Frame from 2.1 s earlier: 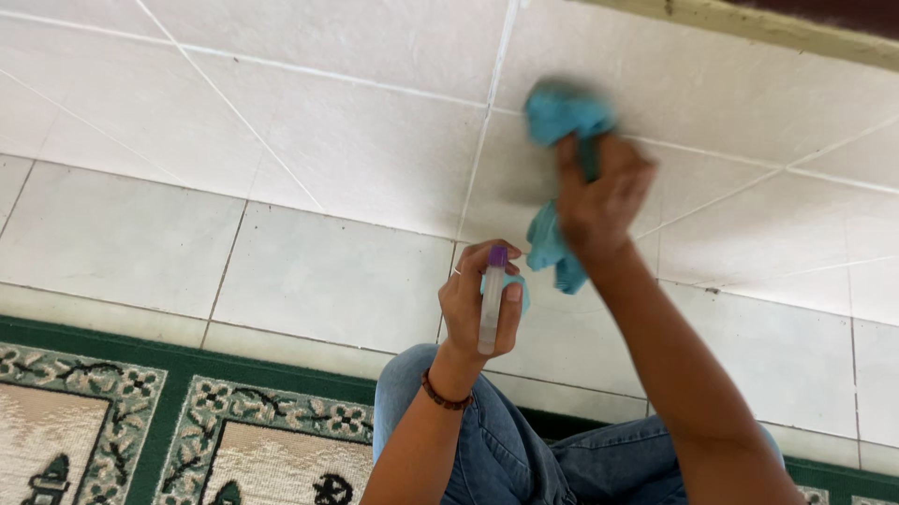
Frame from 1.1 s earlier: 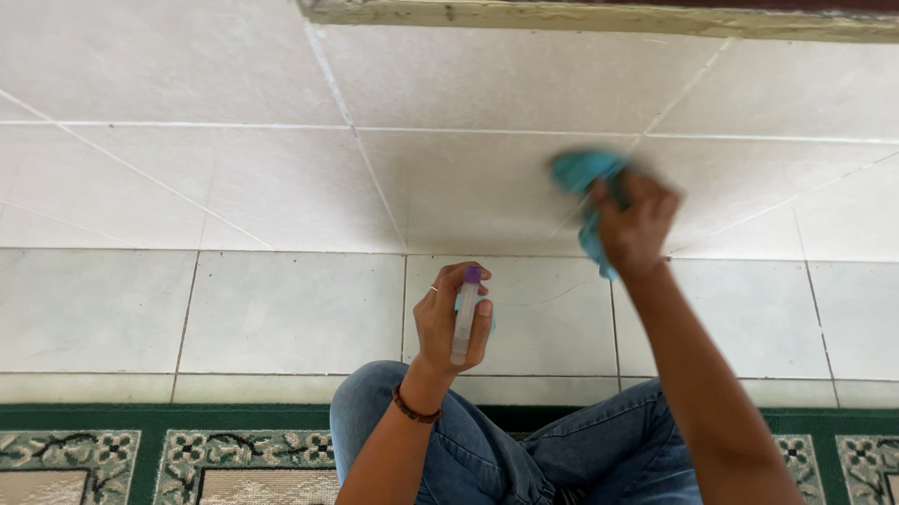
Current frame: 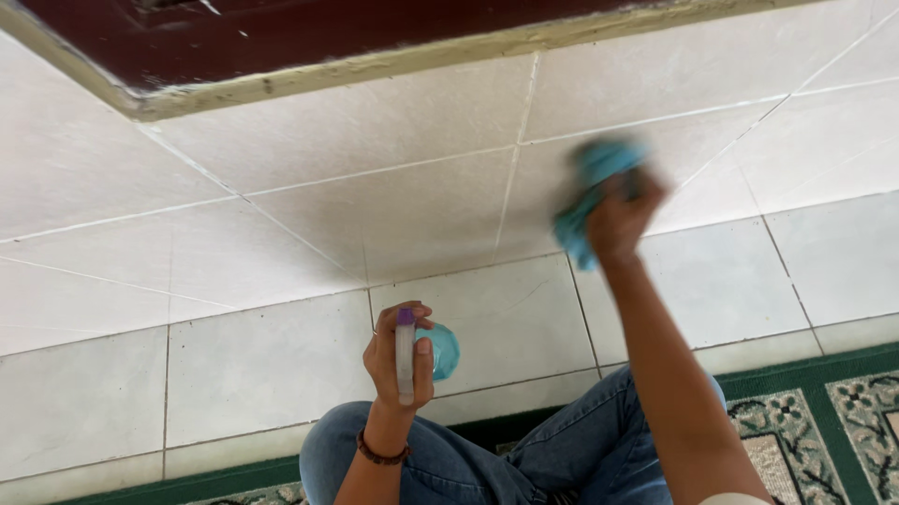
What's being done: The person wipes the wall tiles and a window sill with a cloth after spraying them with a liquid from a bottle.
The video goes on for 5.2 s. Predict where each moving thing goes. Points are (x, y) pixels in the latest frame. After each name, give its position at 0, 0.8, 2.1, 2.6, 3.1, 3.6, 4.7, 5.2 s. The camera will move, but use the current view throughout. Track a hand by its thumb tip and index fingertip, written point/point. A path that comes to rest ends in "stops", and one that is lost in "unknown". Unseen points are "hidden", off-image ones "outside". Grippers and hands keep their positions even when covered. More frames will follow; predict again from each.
turquoise cloth: (597, 180) (654, 176) (561, 252) (567, 245) (519, 269) (546, 240) (571, 211) (573, 211)
blue spray bottle with purple nozzle: (419, 352) (462, 341) (514, 335) (510, 335) (498, 335) (492, 338) stops
left hand: (424, 332)/(418, 308) (460, 324)/(451, 303) (514, 315)/(509, 298) (508, 320)/(504, 301) (504, 318)/(499, 299) (498, 320)/(494, 303) (497, 328)/(492, 309) (495, 329)/(487, 308)
right hand: (613, 167)/(626, 163) (627, 200)/(647, 184) (595, 232)/(606, 229) (569, 241)/(589, 239) (547, 259)/(565, 252) (550, 245)/(574, 232) (559, 231)/(573, 213) (577, 228)/(604, 206)

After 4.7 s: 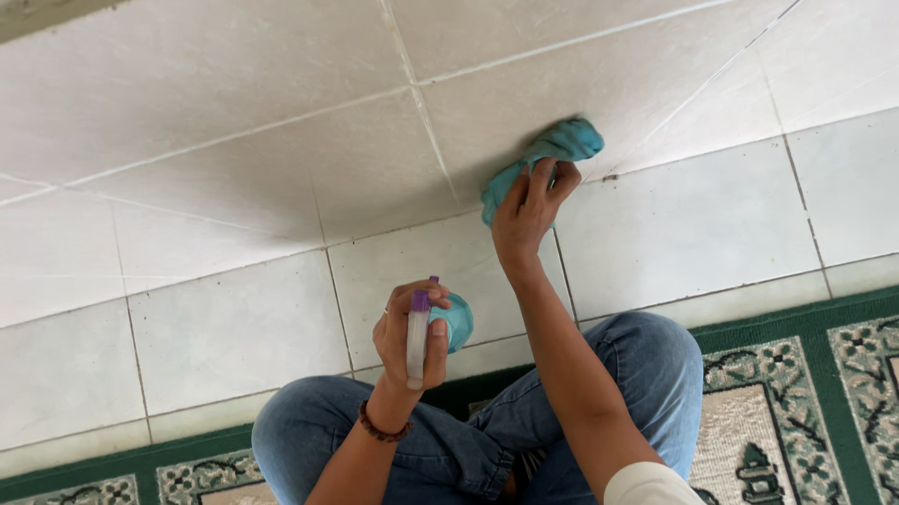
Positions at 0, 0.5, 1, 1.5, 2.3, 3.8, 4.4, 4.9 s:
turquoise cloth: (545, 151) (547, 151) (577, 159) (546, 194) (524, 139) (572, 196) (578, 184) (448, 206)
blue spray bottle with purple nozzle: (430, 330) (424, 329) (396, 328) (351, 328) (336, 316) (288, 336) (214, 352) (211, 351)
left hand: (438, 313)/(433, 291) (434, 316)/(426, 292) (404, 304)/(396, 282) (354, 302)/(344, 283) (343, 296)/(330, 276) (292, 314)/(281, 293) (210, 329)/(189, 309) (211, 324)/(189, 309)
right hand: (532, 175)/(547, 154) (552, 171)/(582, 145) (599, 151)/(638, 125) (497, 215)/(486, 209) (526, 154)/(522, 158) (522, 211)/(507, 199) (537, 200)/(524, 190) (445, 218)/(431, 212)

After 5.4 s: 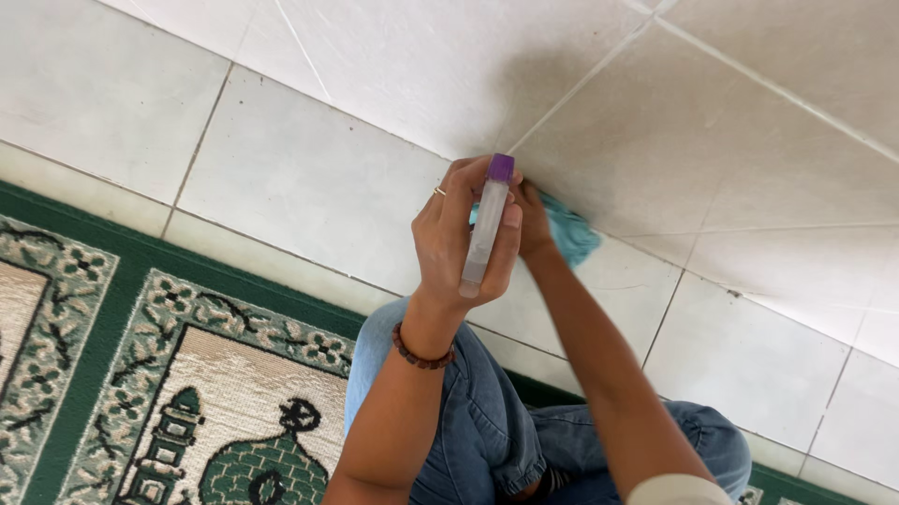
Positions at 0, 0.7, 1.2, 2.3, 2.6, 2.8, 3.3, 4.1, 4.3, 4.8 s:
turquoise cloth: (563, 229) (570, 221) (571, 158) (603, 216) (636, 191) (614, 235) (564, 193) (638, 243) (682, 226) (604, 231)
blue spray bottle with purple nozzle: (485, 224) (487, 224) (491, 234) (522, 249) (546, 260) (556, 267) (555, 265) (560, 260) (560, 253) (549, 263)
left hand: (514, 203)/(503, 166) (511, 204)/(496, 166) (517, 206)/(498, 166) (546, 225)/(538, 187) (567, 244)/(568, 205) (584, 254)/(580, 211) (579, 253)/(578, 211) (582, 254)/(587, 211) (581, 243)/(585, 209) (571, 246)/(577, 212)
right hand: (492, 215)/(491, 193) (504, 206)/(507, 182) (591, 172)/(594, 167) (611, 215)/(624, 218) (632, 201)/(639, 197) (560, 228)/(564, 208) (555, 205)/(566, 193) (585, 238)/(581, 228) (695, 231)/(699, 239) (584, 237)/(579, 221)

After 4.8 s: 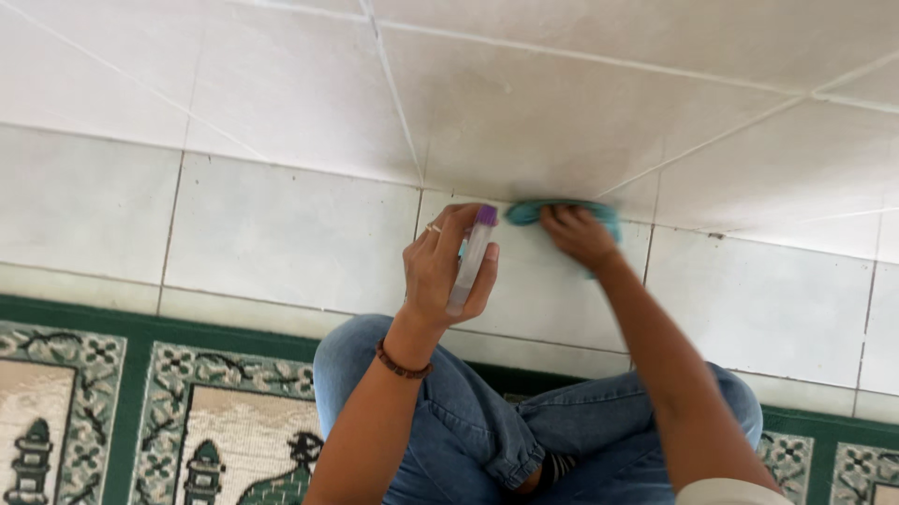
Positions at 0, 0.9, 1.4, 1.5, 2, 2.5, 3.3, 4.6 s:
turquoise cloth: (576, 213) (641, 231) (572, 243) (572, 247) (687, 279) (683, 288) (629, 220) (670, 170)
blue spray bottle with purple nozzle: (472, 258) (476, 253) (482, 259) (485, 257) (511, 277) (567, 327) (524, 284) (482, 267)
left hand: (491, 238)/(485, 206) (496, 236)/(492, 206) (505, 242)/(501, 214) (507, 241)/(503, 216) (536, 236)/(538, 226) (599, 309)/(601, 292) (544, 275)/(546, 252) (502, 248)/(499, 219)
right hand: (558, 223)/(550, 208) (607, 234)/(602, 227) (510, 227)/(504, 216) (513, 229)/(505, 220) (691, 263)/(707, 242) (710, 273)/(716, 254) (568, 211)/(556, 189) (664, 181)/(668, 162)

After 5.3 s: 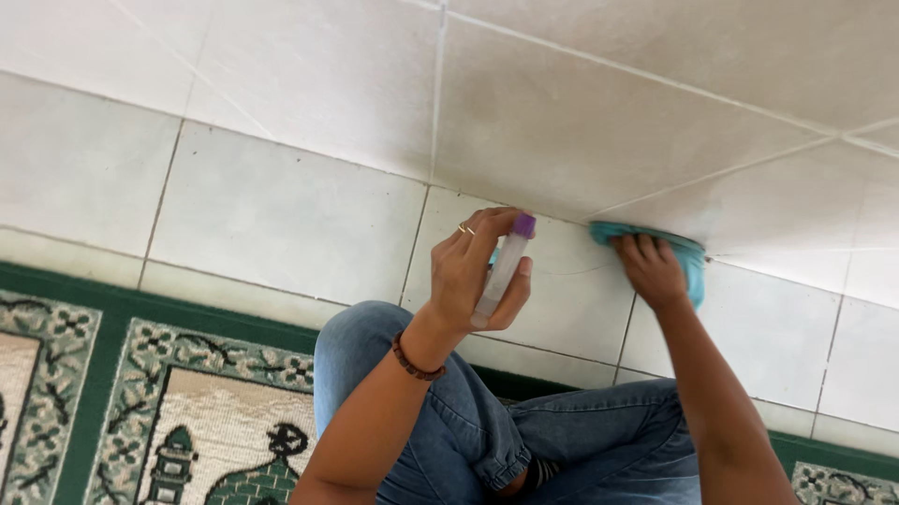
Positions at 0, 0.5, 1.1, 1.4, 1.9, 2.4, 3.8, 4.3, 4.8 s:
turquoise cloth: (666, 247) (633, 244) (609, 254) (718, 271) (631, 249) (803, 277) outside (894, 140) (466, 32)
blue spray bottle with purple nozzle: (503, 268) (501, 274) (512, 279) (518, 282) (530, 284) (531, 304) (512, 298) (496, 274) (452, 270)
left hand: (521, 261)/(522, 225) (519, 260)/(523, 223) (526, 258)/(530, 233) (530, 257)/(534, 233) (544, 265)/(548, 241) (549, 276)/(559, 251) (530, 271)/(535, 245) (511, 257)/(511, 231) (473, 252)/(466, 225)
right hand: (624, 258)/(613, 238) (600, 258)/(593, 239) (562, 251)/(551, 233) (716, 282)/(706, 268) (619, 240)/(651, 250) (786, 266)/(811, 272) outside outside (489, 90)/(479, 48)

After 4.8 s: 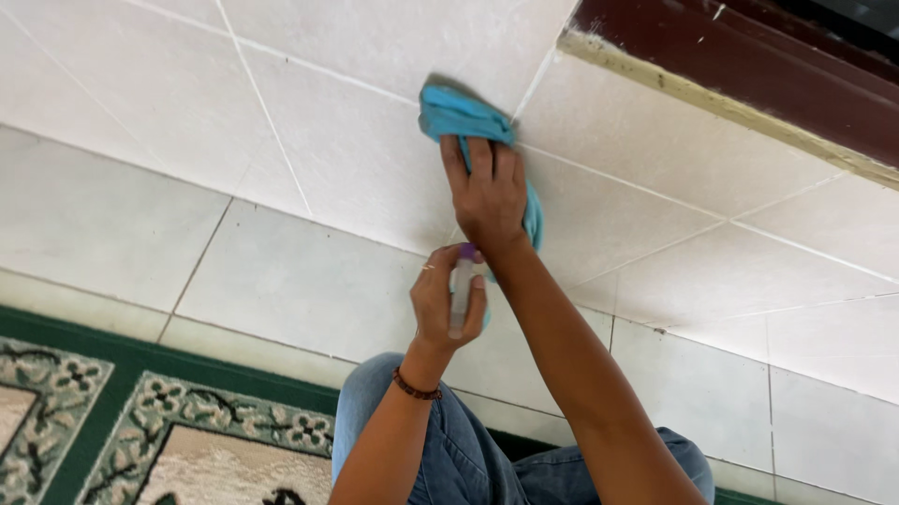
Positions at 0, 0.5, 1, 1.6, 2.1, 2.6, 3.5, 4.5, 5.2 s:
turquoise cloth: (475, 126) (686, 193) (634, 219) (529, 277) (583, 186) (517, 251) (611, 239) (549, 285) (587, 291)
blue spray bottle with purple nozzle: (462, 292) (469, 293) (450, 287) (450, 279) (459, 289) (451, 273) (468, 280) (474, 284) (473, 309)
left hand: (479, 279)/(477, 254) (483, 278)/(477, 249) (462, 269)/(455, 243) (467, 265)/(459, 239) (476, 267)/(470, 241) (466, 259)/(460, 231) (485, 267)/(485, 241) (491, 274)/(493, 247) (484, 292)/(489, 272)
right hand: (486, 168)/(485, 137) (676, 192)/(712, 183) (645, 241)/(673, 213) (485, 266)/(479, 252) (558, 192)/(574, 181) (526, 256)/(522, 243) (602, 242)/(613, 233) (556, 288)/(551, 283) (577, 304)/(575, 292)

